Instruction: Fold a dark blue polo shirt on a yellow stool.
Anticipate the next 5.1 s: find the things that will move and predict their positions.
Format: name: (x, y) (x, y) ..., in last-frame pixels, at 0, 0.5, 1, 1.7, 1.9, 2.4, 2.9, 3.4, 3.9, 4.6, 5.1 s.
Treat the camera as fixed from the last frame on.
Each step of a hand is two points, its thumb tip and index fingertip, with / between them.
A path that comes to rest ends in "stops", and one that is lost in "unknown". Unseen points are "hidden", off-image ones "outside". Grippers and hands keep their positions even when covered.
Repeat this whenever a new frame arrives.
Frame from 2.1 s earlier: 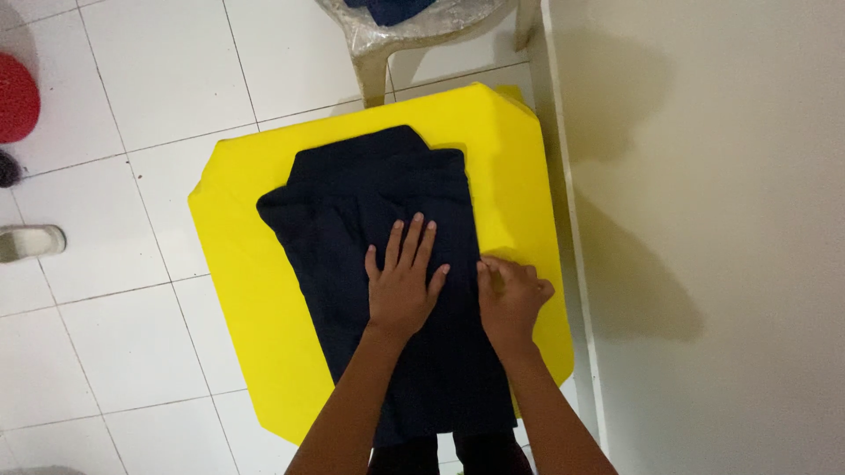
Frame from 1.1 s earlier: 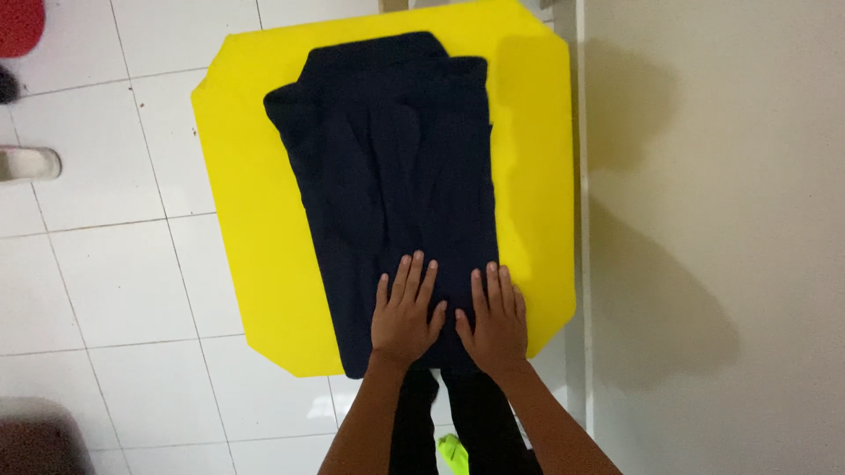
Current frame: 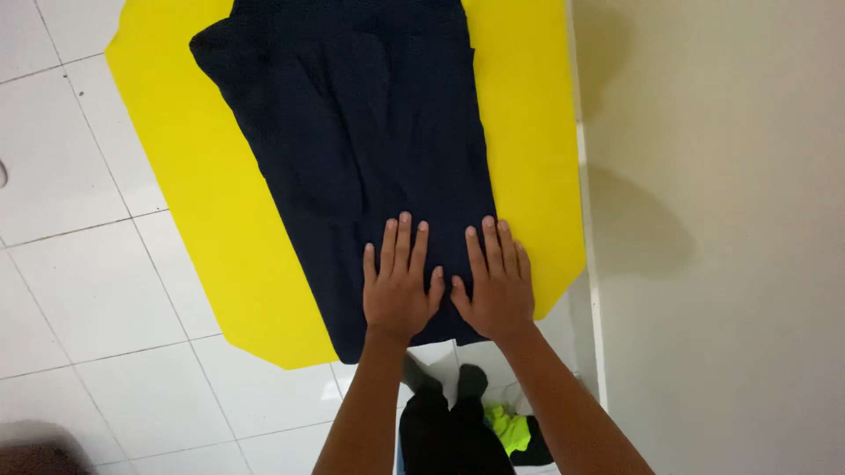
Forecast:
left hand: (436, 269)/(422, 226) (437, 270)/(423, 225) (436, 267)/(423, 225) (440, 263)/(424, 219) (439, 258)/(423, 215) (443, 235)/(422, 188) (439, 256)/(420, 215) (324, 306)/(290, 266) (328, 305)/(295, 263) stops
right hand: (457, 275)/(473, 230) (459, 280)/(473, 233) (456, 277)/(471, 232) (460, 270)/(476, 225) (459, 269)/(473, 224) (463, 253)/(476, 204) (475, 245)/(485, 201) (456, 250)/(466, 213) (329, 266)/(356, 251) (352, 299)/(360, 269) (352, 300)/(353, 257)

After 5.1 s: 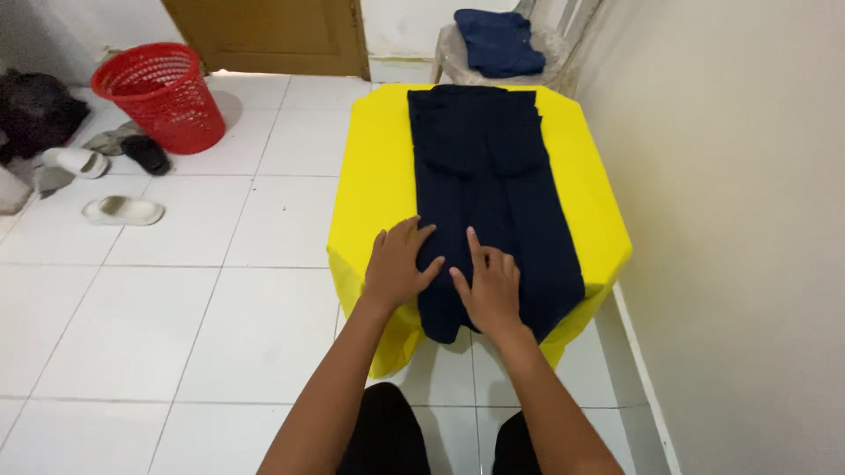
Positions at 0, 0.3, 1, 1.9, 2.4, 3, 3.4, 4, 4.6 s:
left hand: (442, 259)/(430, 223) (448, 281)/(436, 233) (456, 249)/(451, 222) (455, 252)/(452, 223) (453, 249)/(449, 219) (465, 255)/(463, 242) (457, 247)/(455, 242) (472, 261)/(470, 233) (457, 275)/(457, 270)
right hand: (455, 270)/(470, 231) (457, 268)/(465, 237) (478, 265)/(482, 235) (465, 242)/(464, 212) (502, 248)/(507, 218) (497, 260)/(499, 252) (496, 256)/(500, 255) (487, 270)/(487, 237) (482, 283)/(478, 245)

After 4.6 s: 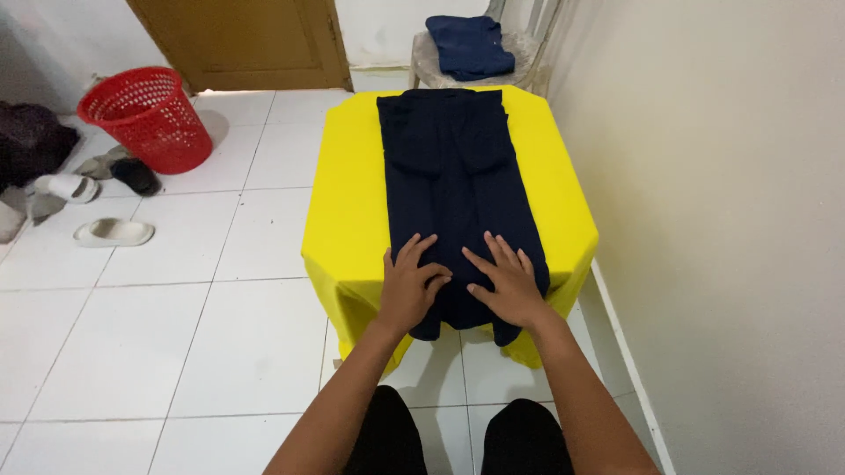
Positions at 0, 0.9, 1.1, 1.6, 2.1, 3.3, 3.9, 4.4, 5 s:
dark blue polo shirt: (456, 193) (456, 193) (456, 193) (456, 193) (484, 180) (480, 170) (508, 170) (509, 173) (521, 170)
left hand: (446, 280)/(446, 275) (422, 305)/(405, 302) (429, 315)/(414, 314) (419, 320)/(420, 304) (435, 288)/(442, 276) (454, 271)/(453, 263) (499, 296)/(507, 282) (518, 295)/(523, 283) (516, 297)/(519, 285)
right hand: (471, 288)/(466, 251) (445, 323)/(445, 274) (429, 348)/(428, 291) (441, 314)/(437, 305) (456, 303)/(454, 292) (501, 313)/(508, 287) (520, 319)/(525, 300) (548, 336)/(566, 299) (531, 324)/(541, 299)

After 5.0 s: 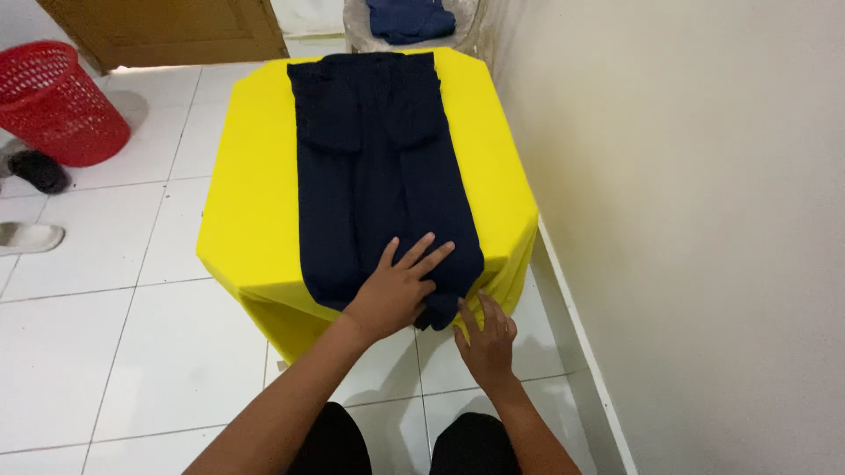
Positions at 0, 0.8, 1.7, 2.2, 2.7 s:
dark blue polo shirt: (379, 178) (377, 177) (380, 203) stops
left hand: (421, 307)/(424, 294) (420, 304)/(424, 289) (430, 298)/(430, 275) (450, 332)/(453, 270) (410, 301)/(437, 260)
right hand: (458, 328)/(462, 301) (458, 319)/(460, 292) (499, 311)/(482, 296) (478, 281)/(464, 250) (451, 310)/(432, 289)

